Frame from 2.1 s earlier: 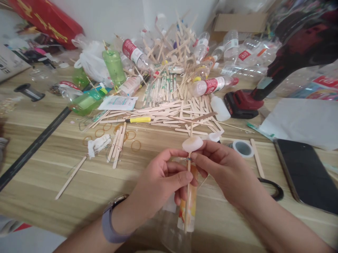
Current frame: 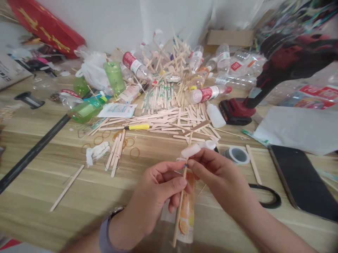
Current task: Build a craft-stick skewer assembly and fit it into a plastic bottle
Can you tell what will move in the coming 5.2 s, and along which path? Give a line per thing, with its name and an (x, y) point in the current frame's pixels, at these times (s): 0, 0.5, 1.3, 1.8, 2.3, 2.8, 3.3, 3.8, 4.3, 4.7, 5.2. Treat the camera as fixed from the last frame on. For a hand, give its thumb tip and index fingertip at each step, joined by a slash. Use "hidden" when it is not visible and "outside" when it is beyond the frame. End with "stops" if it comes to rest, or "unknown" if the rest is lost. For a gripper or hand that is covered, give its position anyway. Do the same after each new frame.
right hand: (187, 159)/(184, 162) (186, 159)/(183, 163) (186, 160)/(184, 165) (189, 159)/(185, 164) (188, 160)/(186, 166) (187, 160)/(184, 165) (187, 160)/(184, 164) (190, 160)/(189, 167) (187, 162)/(187, 166) (187, 161)/(187, 167) (189, 163)/(189, 169)

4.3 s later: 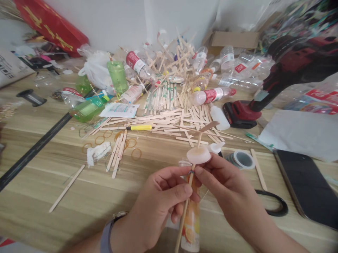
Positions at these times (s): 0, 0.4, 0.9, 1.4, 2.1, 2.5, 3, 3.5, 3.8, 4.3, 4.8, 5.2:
wooden skewer assembly with white cap and craft sticks: (192, 173) (193, 173) (192, 172) (194, 171) (195, 175) (194, 174) (194, 175) (195, 178) (194, 182) (192, 185) (195, 182) (195, 182)
left hand: (194, 185)/(196, 170) (195, 185)/(196, 171) (195, 184)/(196, 170) (194, 184)/(195, 170) (197, 188)/(197, 175) (196, 187)/(196, 173) (197, 187)/(197, 173) (195, 180)/(189, 187) (193, 177)/(185, 191) (187, 177)/(184, 191) (185, 177)/(178, 178) (191, 183)/(192, 186)
right hand: (192, 166)/(191, 170) (192, 165)/(191, 171) (194, 167)/(193, 174) (194, 168)/(193, 175) (194, 170)/(192, 171) (195, 171)/(194, 176) (192, 169)/(194, 174) (190, 176)/(194, 177) (188, 175)/(191, 182) (185, 180)/(189, 188) (190, 176)/(187, 177) (190, 180)/(192, 181)

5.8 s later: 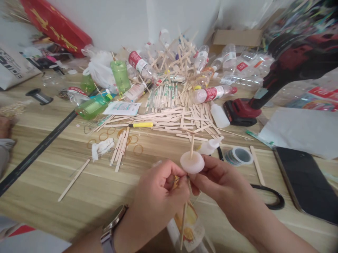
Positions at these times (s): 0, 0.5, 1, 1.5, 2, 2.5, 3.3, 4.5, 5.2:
wooden skewer assembly with white cap and craft sticks: (189, 179) (190, 177) (191, 176) (193, 175) (194, 171) (191, 171) stops
left hand: (184, 180)/(187, 187) (183, 177)/(191, 181) (184, 174)/(183, 177) (187, 173)/(182, 176) (174, 170)/(180, 168) (193, 180)/(192, 169) (194, 183)/(189, 171) (191, 183)/(194, 177) (190, 180)/(190, 175)
right hand: (186, 174)/(187, 176) (189, 172)/(192, 176) (190, 175)/(189, 175) (188, 171)/(190, 175) (189, 165)/(189, 169) (188, 166)/(188, 168) (191, 171)/(187, 166) (189, 177)/(192, 173) (188, 174)/(185, 169)

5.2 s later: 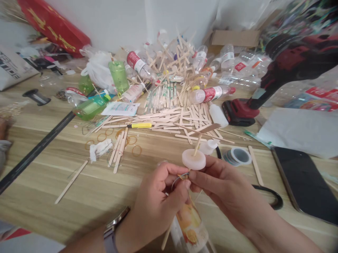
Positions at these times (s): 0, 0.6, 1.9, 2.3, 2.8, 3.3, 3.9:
wooden skewer assembly with white cap and craft sticks: (188, 174) (185, 171) (188, 173) (184, 170) (180, 168) (186, 173) (196, 153)
left hand: (188, 182)/(188, 176) (186, 174)/(183, 173) (187, 177)/(181, 170) (184, 172)/(179, 164) (183, 169)/(174, 161) (190, 177)/(179, 165) (143, 162)/(143, 149)
right hand: (185, 175)/(183, 171) (185, 169)/(182, 171) (185, 168)/(185, 174) (185, 166)/(180, 164) (200, 151)/(198, 156) (189, 159)/(184, 154) (214, 128)/(216, 134)

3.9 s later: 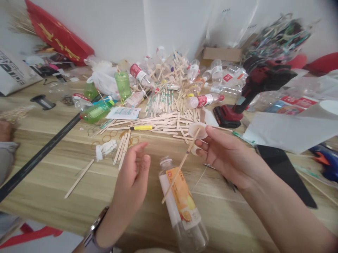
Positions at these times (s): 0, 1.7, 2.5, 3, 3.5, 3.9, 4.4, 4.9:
clear plastic bottle with orange label: (181, 204) hidden (104, 246) (100, 249) (116, 244) (154, 204) (171, 185) (169, 188)
wooden skewer assembly with white cap and craft sticks: (191, 145) (210, 134) (208, 140) (180, 145) (246, 123) (226, 143) (215, 149) (203, 153)
right hand: (202, 125)/(205, 131) (227, 113)/(221, 115) (218, 111)/(226, 124) (206, 119)/(198, 126) (295, 99)/(290, 104) (251, 126)/(243, 131) (229, 139)/(218, 140) (216, 144)/(213, 153)

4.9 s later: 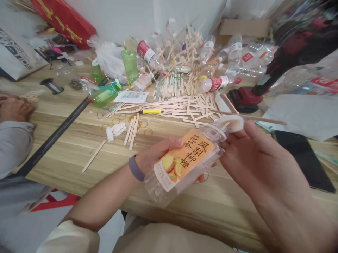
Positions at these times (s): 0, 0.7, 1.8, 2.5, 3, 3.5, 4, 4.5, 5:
clear plastic bottle with orange label: (184, 164) (182, 168) (186, 168) (186, 168) (186, 167) (185, 166) (184, 174) (188, 178) (189, 179)
wooden skewer assembly with white cap and craft sticks: (225, 128) (219, 137) hidden hidden hidden (223, 140) (219, 144) (221, 151) (222, 153)
left hand: (183, 140)/(211, 150) (183, 147)/(208, 153) (185, 146)/(209, 156) (186, 147)/(209, 157) (187, 146)/(210, 156) (183, 147)/(208, 155) (195, 161)/(211, 148) (206, 184)/(199, 138) (209, 189)/(199, 138)
right hand: (242, 117)/(237, 127) (231, 138)/(219, 128) unknown

